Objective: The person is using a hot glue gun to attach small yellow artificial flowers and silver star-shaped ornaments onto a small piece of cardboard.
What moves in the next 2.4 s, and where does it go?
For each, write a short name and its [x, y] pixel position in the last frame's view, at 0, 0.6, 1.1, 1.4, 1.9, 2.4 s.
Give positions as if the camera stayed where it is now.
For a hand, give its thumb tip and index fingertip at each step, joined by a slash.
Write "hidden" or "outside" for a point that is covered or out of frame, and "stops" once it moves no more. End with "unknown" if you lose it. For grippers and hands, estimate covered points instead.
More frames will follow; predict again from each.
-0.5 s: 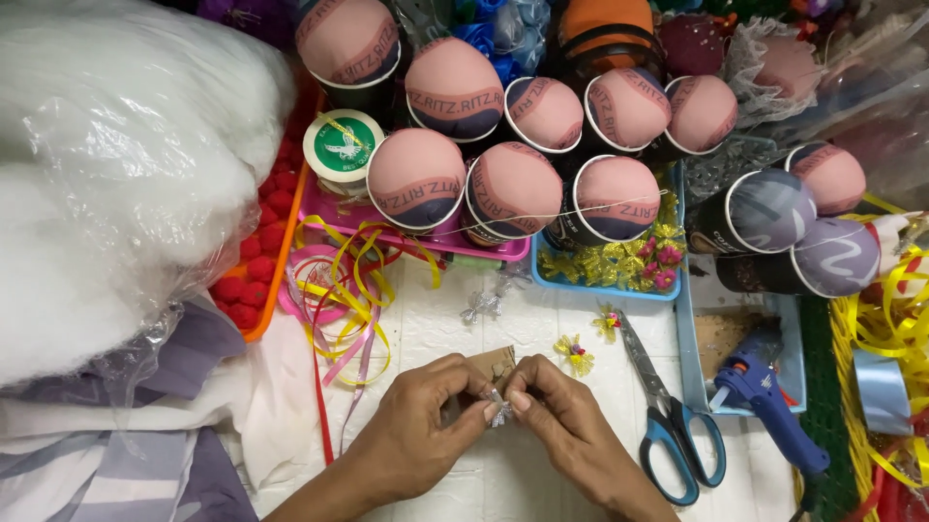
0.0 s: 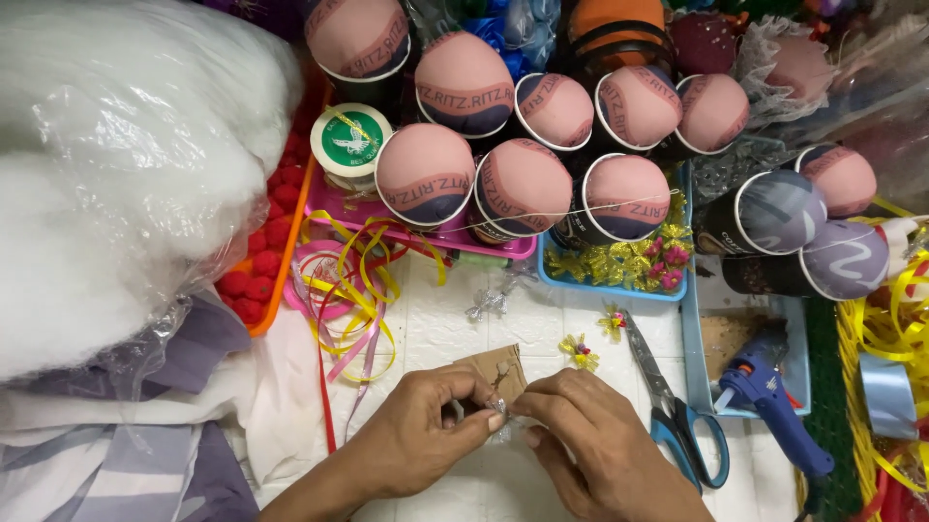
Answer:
small silver ribbon ornament: [499, 412] [502, 420] [504, 423] [506, 428] [511, 432] [500, 407]
left hand: [498, 418]/[496, 424] [500, 418]/[498, 427] [504, 420]/[495, 428] [507, 423]/[491, 438] [510, 428]/[503, 444] [495, 412]/[483, 417]
right hand: [530, 429]/[511, 406] [533, 422]/[511, 404] [526, 424]/[515, 412] [539, 418]/[521, 418] [536, 427]/[530, 424] [518, 412]/[521, 420]

